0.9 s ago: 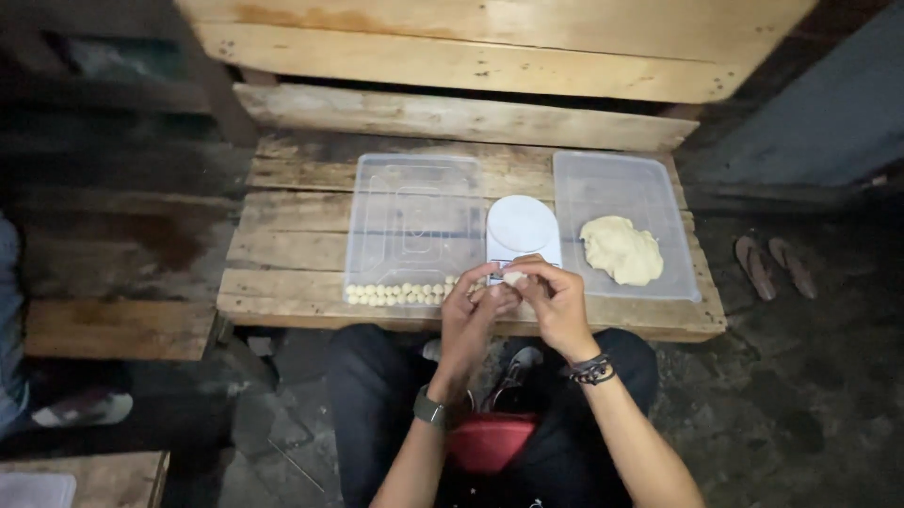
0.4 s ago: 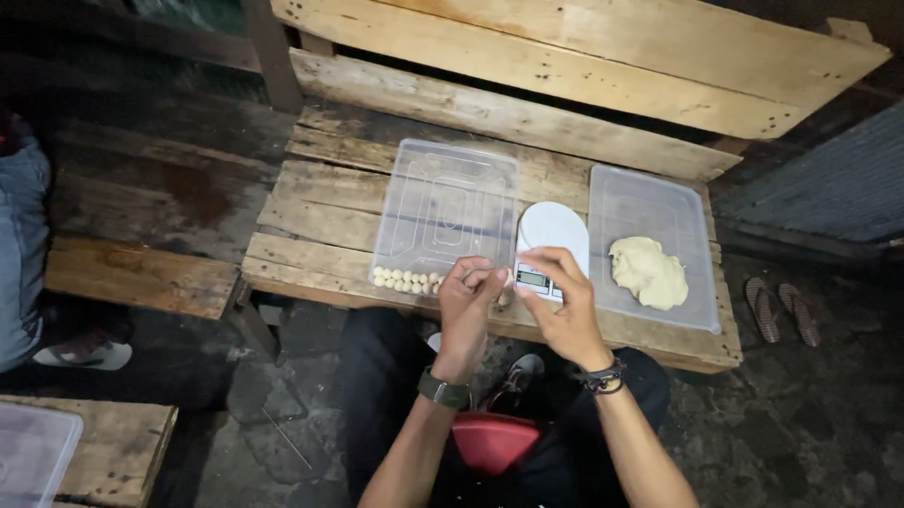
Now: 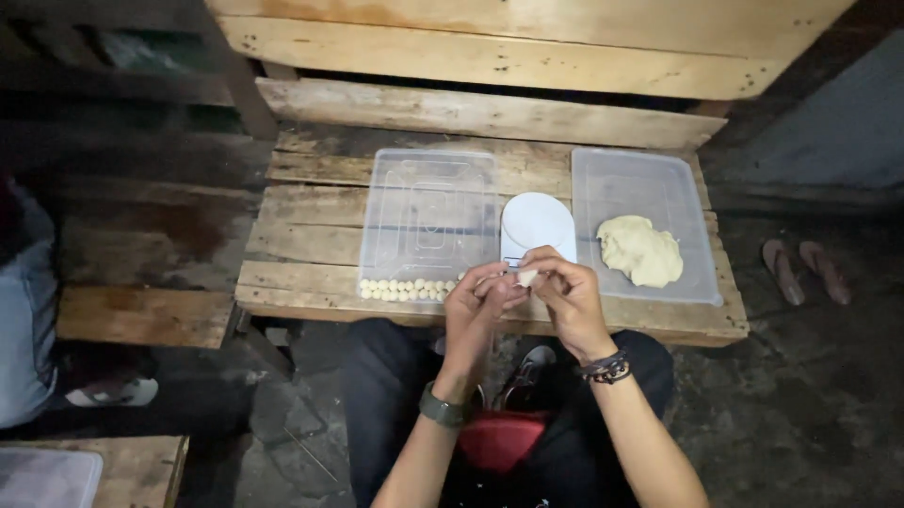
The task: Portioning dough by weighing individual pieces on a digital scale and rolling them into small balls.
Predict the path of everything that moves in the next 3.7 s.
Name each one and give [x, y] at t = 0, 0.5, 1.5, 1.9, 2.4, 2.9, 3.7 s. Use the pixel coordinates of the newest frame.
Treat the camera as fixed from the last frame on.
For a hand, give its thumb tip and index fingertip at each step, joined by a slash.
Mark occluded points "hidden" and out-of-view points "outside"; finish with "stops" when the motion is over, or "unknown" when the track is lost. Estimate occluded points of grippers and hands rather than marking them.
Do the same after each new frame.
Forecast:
small piece of pale dough: [527, 278] [547, 281] [490, 282] [479, 282] [534, 285] [553, 292] [474, 281]
left hand: [509, 286]/[508, 267] [547, 286]/[532, 262] [483, 282]/[477, 263] [481, 286]/[470, 263] [523, 291]/[523, 281] [542, 291]/[537, 274] [478, 286]/[469, 288]
right hand: [523, 276]/[515, 272] [559, 287]/[550, 272] [488, 285]/[485, 275] [490, 282]/[470, 266] [535, 287]/[532, 277] [571, 288]/[559, 275] [494, 279]/[479, 261]

